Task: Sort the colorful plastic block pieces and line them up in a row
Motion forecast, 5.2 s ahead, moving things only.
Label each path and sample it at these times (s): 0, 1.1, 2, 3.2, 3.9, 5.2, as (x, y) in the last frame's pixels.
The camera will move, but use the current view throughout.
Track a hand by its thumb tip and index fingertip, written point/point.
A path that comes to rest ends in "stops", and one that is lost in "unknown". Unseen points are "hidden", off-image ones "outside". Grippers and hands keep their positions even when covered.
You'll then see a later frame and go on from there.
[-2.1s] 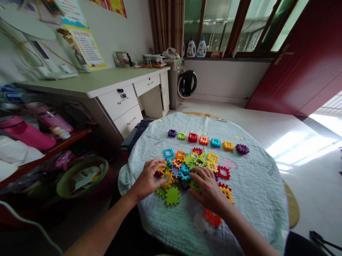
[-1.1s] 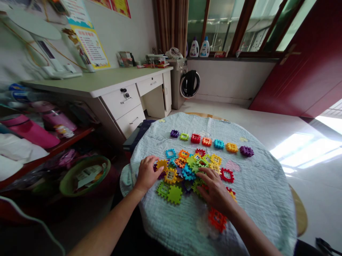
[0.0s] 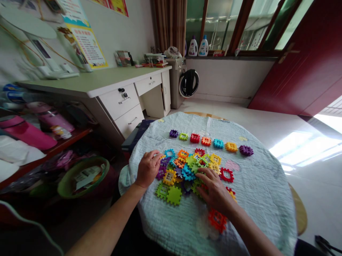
yellow plastic block piece: (161, 156) (161, 161) (162, 160) (195, 175) (195, 172) (196, 171)
left hand: (159, 159)/(164, 156) (164, 169)/(168, 157) (162, 167)/(166, 158) (196, 183)/(204, 157) (192, 182)/(198, 163) (199, 178)/(198, 164)
right hand: (199, 186)/(194, 177) (199, 186)/(194, 177) (200, 186)/(194, 177) (198, 182)/(193, 167) (202, 181)/(196, 169) (201, 179)/(194, 164)

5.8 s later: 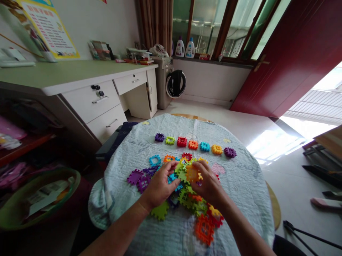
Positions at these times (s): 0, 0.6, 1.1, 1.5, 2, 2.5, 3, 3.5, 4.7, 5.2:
yellow plastic block piece: (193, 173) (218, 146) stops
left hand: (178, 178)/(179, 163) (143, 152)/(142, 151) (140, 154)/(142, 154) (141, 155)/(142, 154) (141, 156)/(143, 154) (140, 156)/(142, 155) (140, 157)/(143, 156) (140, 157)/(143, 157) (142, 155)/(143, 151) (140, 155)/(141, 154)
right hand: (196, 179)/(191, 165) (218, 151)/(217, 143) (217, 153)/(216, 145) (220, 158)/(222, 146) (219, 172)/(221, 169) (219, 173)/(221, 170) (221, 173)/(220, 171) (222, 173)/(221, 172) (224, 177)/(222, 173) (215, 181)/(213, 173)

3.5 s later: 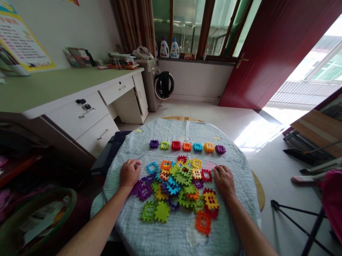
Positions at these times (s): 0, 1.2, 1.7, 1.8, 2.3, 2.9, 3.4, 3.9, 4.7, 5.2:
yellow window-grid block piece: (211, 200) (211, 200) (211, 200) (211, 200) (211, 200) (210, 198) (211, 180) (196, 175) (195, 175) (213, 176)
right hand: (214, 170)/(213, 169) (217, 173)/(214, 169) (209, 178)/(207, 171) (206, 180)/(205, 172) (212, 172)/(211, 170) (211, 207)/(206, 190) (208, 181)/(207, 173) (197, 178)/(194, 175) (195, 180)/(193, 172) (211, 179)/(208, 169)

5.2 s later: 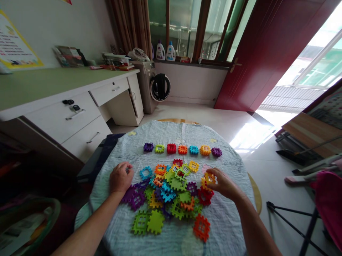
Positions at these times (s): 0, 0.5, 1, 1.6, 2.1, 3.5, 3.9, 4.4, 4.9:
yellow window-grid block piece: (210, 180) (207, 183) (210, 172) (205, 147) stops
red square frame block piece: (205, 194) (205, 194) (205, 194) (205, 194) (205, 194) (205, 194) (208, 191) (218, 185) (217, 184)
right hand: (208, 183)/(205, 173) (209, 190)/(203, 180) (210, 177)/(206, 168) (207, 151)/(204, 144) (206, 153)/(203, 146) (210, 180)/(211, 175) (204, 195)/(205, 188) (218, 184)/(218, 179) (215, 187)/(218, 181)

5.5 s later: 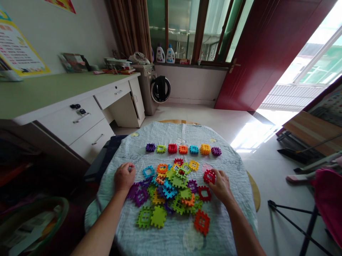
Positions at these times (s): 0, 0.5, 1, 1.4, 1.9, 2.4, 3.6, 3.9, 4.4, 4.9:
red square frame block piece: (209, 177) (209, 178) (209, 179) (188, 161) (173, 146) stops
red square frame block piece: (211, 175) (209, 178) (210, 178) (189, 161) (173, 145) stops
right hand: (212, 182)/(210, 171) (209, 182)/(209, 173) (209, 182)/(210, 176) (188, 165)/(188, 158) (173, 150)/(173, 143) (177, 150)/(177, 139) (208, 174)/(205, 171) (208, 174)/(205, 170) (206, 171)/(204, 169) (184, 173)/(182, 169)

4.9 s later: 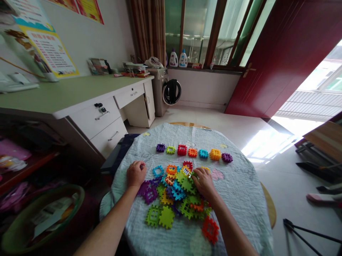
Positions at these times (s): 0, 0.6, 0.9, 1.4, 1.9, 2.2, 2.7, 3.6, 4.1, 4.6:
green plastic block piece: (193, 176) (199, 179) (198, 181) (191, 183) (191, 182) (193, 183) (193, 185) (190, 183) (185, 184) (183, 184)
left hand: (142, 167)/(145, 166) (142, 167)/(144, 166) (143, 167)/(144, 166) (142, 166)/(145, 166) (143, 167)/(145, 166) (142, 167)/(145, 166) (144, 167)/(145, 165) (170, 179)/(171, 170) (182, 191)/(183, 176) (180, 190)/(181, 181)
right hand: (193, 176)/(191, 172) (203, 181)/(200, 177) (199, 187)/(196, 176) (200, 189)/(184, 180) (199, 190)/(186, 177) (201, 190)/(188, 179) (198, 191)/(187, 179) (193, 191)/(187, 180) (189, 190)/(183, 174) (218, 177)/(219, 173)

